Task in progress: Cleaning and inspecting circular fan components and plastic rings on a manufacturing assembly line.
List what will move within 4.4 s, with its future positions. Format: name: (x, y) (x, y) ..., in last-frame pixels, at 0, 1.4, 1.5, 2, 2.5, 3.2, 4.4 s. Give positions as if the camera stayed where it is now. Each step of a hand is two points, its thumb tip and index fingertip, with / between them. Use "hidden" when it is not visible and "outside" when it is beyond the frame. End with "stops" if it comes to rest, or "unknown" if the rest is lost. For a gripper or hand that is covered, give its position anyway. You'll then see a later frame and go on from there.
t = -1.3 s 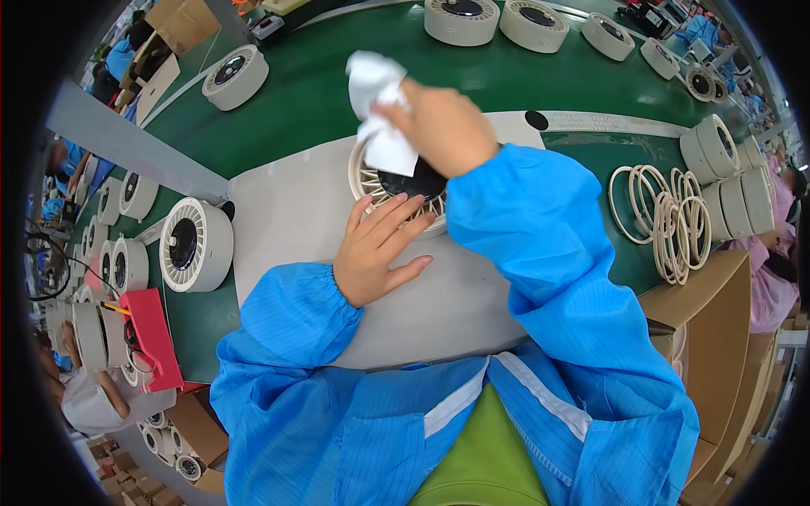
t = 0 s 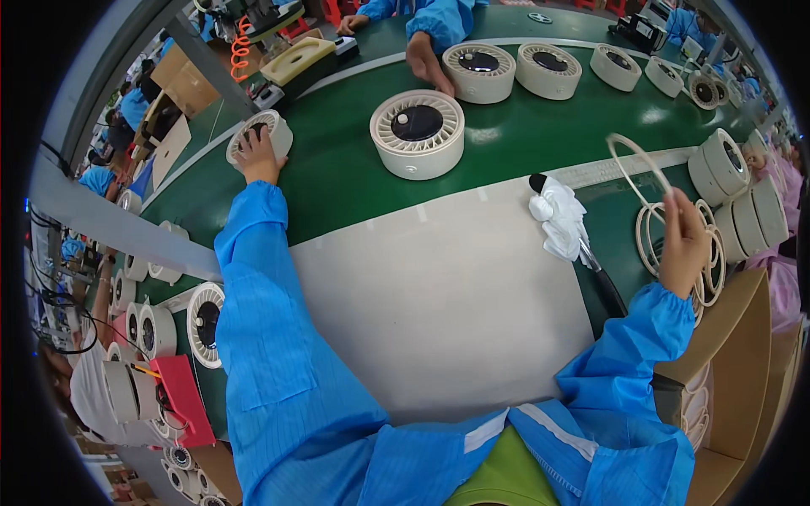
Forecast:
cream round fan with black center: (259, 142) (405, 301) (406, 300) (406, 299) (409, 298) (420, 297) (421, 295)
hammer wrapped in white cloth: (566, 228) (566, 228) (566, 228) (566, 228) (566, 228) (566, 228) (464, 216)
cream plastic ring: (640, 172) (416, 285) (416, 283) (416, 285) (418, 289) stops
left hand: (283, 156)/(262, 125) (348, 260)/(370, 236) (352, 261)/(368, 236) (375, 269)/(374, 230) (392, 263)/(385, 227) (380, 258)/(377, 243) (383, 258)/(376, 248)
right hand: (669, 202)/(670, 195) (452, 232)/(449, 219) (455, 235)/(450, 219) (428, 244)/(406, 217) (413, 259)/(405, 219) (425, 250)/(412, 208) (383, 216)/(396, 189)

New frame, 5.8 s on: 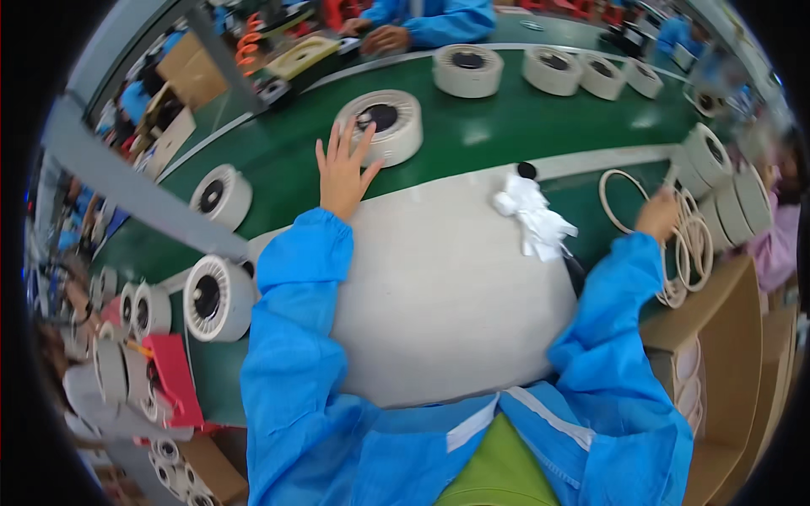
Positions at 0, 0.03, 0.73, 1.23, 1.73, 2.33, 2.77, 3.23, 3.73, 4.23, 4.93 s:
cream round fan with black center: (378, 128) (382, 126) (491, 73) stops
cream round fan with black center: (221, 199) (221, 199) (265, 180) (404, 254) (405, 254) (405, 256) (417, 260) (416, 265) (416, 262) (420, 262) (410, 274)
hammer wrapped in white cloth: (539, 223) (539, 223) (539, 223) (539, 223) (539, 223) (539, 223) (539, 223) (521, 209) (458, 191) (494, 304) (430, 205)
cream plastic ring: (676, 210) (676, 210) (498, 193) (436, 234) (410, 252) (410, 256) (421, 259) (421, 264) (423, 259) (426, 258) (418, 267)
left hand: (381, 165)/(373, 129) (362, 158)/(349, 123) (298, 199)/(269, 156) (345, 248)/(348, 223) (339, 233)/(369, 219) (383, 223)/(385, 202) (397, 220)/(401, 199) (385, 225)/(383, 213) (382, 221)/(381, 211) (383, 222)/(382, 210) (432, 333)/(440, 302)
right hand: (661, 188)/(658, 190) (665, 187)/(663, 188) (535, 186)/(528, 173) (487, 199)/(476, 182) (437, 200)/(427, 189) (420, 224)/(415, 195) (416, 228)/(408, 198) (487, 178)/(507, 162) (381, 164)/(405, 159) (409, 311)/(424, 293) (324, 207)/(341, 193)

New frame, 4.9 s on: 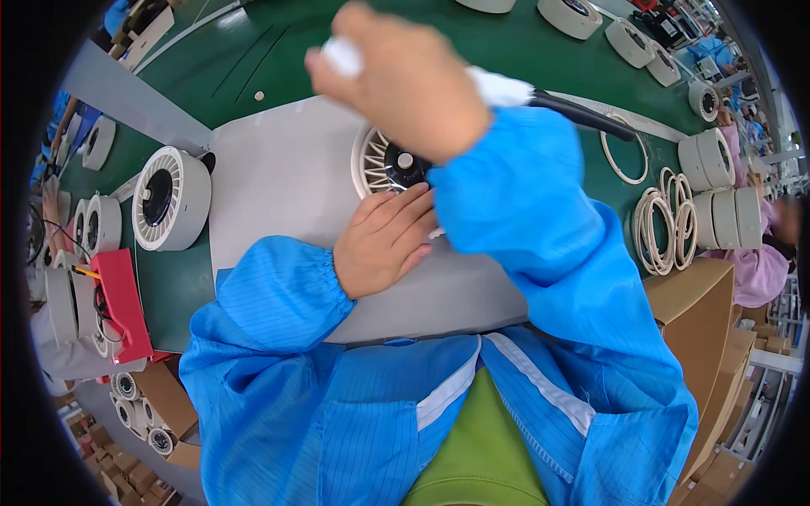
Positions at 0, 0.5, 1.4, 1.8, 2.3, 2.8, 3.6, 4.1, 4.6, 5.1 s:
cream round fan with black center: (418, 168) (430, 170) (381, 179) (414, 154) (456, 143) (420, 4) outside stops
hammer wrapped in white cloth: (475, 83) (454, 93) (503, 232) (584, 148) (572, 128) (548, 138) stops
cream plastic ring: (418, 168) (417, 167) (419, 163) (424, 160) (433, 157) (399, 6) hidden hidden hidden hidden
cream plastic ring: (624, 149) (624, 149) (624, 149) (624, 149) (624, 149) (625, 148) (395, 124) (381, 131) (388, 171) (410, 175)
small cream knob: (258, 95) (258, 95) (258, 95) (258, 95) (258, 95) (258, 95) (258, 95) (366, 63) (392, 20) (499, 44)
left hand: (420, 249)/(438, 213) (419, 248)/(431, 211) (408, 239)/(413, 186) (415, 238)/(419, 192) (416, 235)/(422, 194) (399, 65)/(405, 33) (418, 102)/(415, 72) (353, 73)/(346, 73) (356, 39)/(375, 42) (455, 76)/(455, 49)
right hand: (327, 67)/(351, 57) (321, 77)/(351, 60) (427, 228)/(455, 192) (569, 94)/(587, 104) (538, 79)/(553, 83) (601, 152)/(610, 156) (436, 85)/(426, 87) (427, 94)/(418, 99) (413, 115)/(407, 114) (419, 101)/(416, 97)

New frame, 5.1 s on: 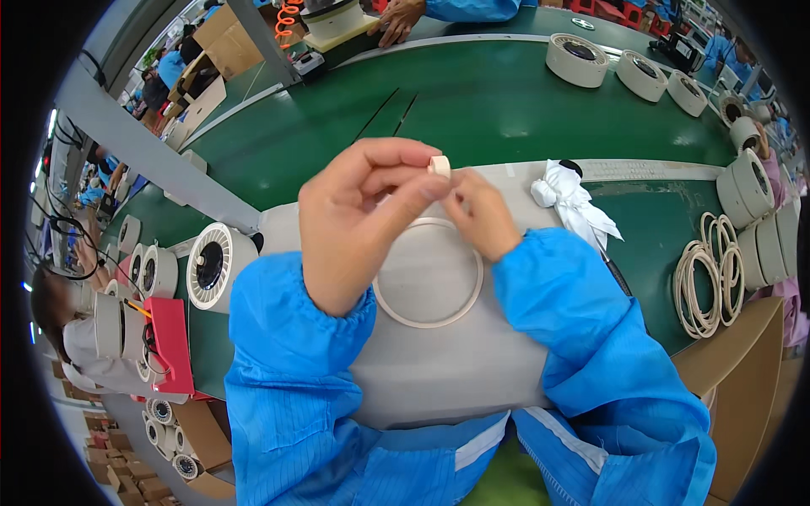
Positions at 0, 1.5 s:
small cream knob: (439, 167) (455, 228)
left hand: (427, 193)/(429, 162) (438, 235)/(451, 177)
right hand: (434, 197)/(432, 192) (478, 210)/(450, 188)

